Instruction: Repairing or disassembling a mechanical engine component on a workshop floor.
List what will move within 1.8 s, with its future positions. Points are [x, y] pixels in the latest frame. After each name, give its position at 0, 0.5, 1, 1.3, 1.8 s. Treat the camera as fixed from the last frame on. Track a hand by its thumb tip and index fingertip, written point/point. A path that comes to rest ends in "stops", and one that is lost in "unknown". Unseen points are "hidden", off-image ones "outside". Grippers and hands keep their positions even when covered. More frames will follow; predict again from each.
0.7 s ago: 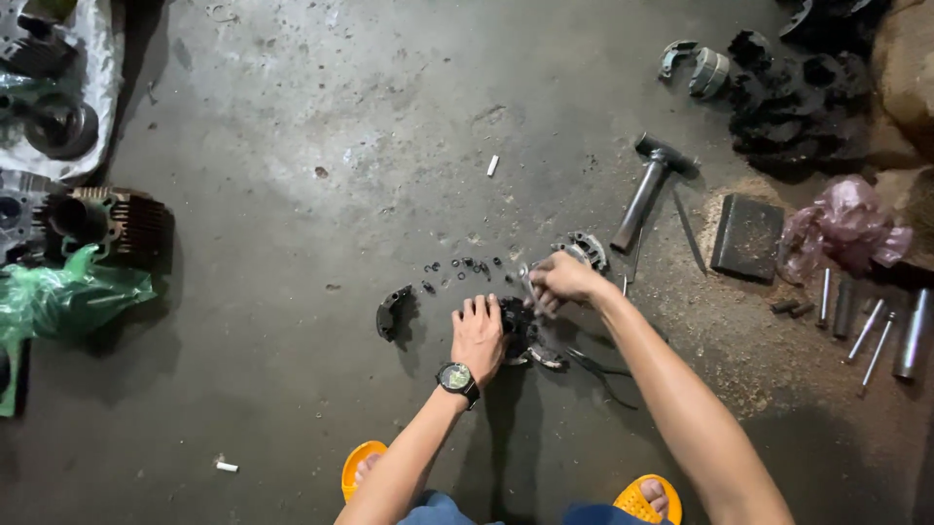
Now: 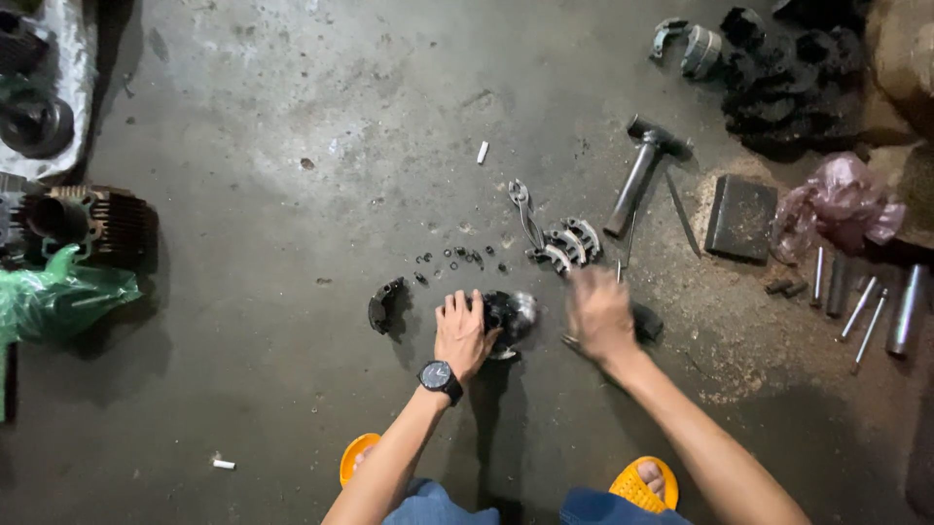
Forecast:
left hand: [497, 331]/[474, 291] [494, 332]/[471, 292] [488, 330]/[454, 325] [478, 361]/[476, 292] [509, 347]/[474, 290]
right hand: [570, 298]/[575, 269] [510, 304]/[508, 291] [540, 300]/[535, 275] [528, 316]/[525, 306] [505, 295]/[535, 279]

